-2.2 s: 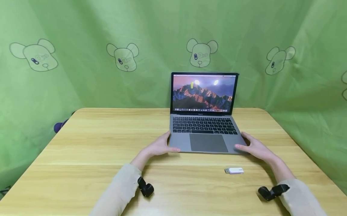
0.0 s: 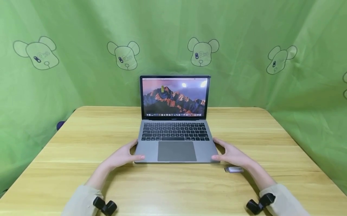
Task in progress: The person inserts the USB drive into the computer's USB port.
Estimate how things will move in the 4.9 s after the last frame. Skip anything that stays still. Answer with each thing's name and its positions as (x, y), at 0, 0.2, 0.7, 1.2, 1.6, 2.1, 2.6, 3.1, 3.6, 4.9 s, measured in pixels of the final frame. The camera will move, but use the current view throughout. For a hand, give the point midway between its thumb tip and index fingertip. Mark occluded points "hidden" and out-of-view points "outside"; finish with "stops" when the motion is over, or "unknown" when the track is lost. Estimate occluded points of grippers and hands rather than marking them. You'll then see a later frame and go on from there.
white USB drive: (234, 170) (234, 170) (234, 170) (234, 170) (234, 170) (234, 170) (230, 159) (230, 155) (230, 139) (217, 129)

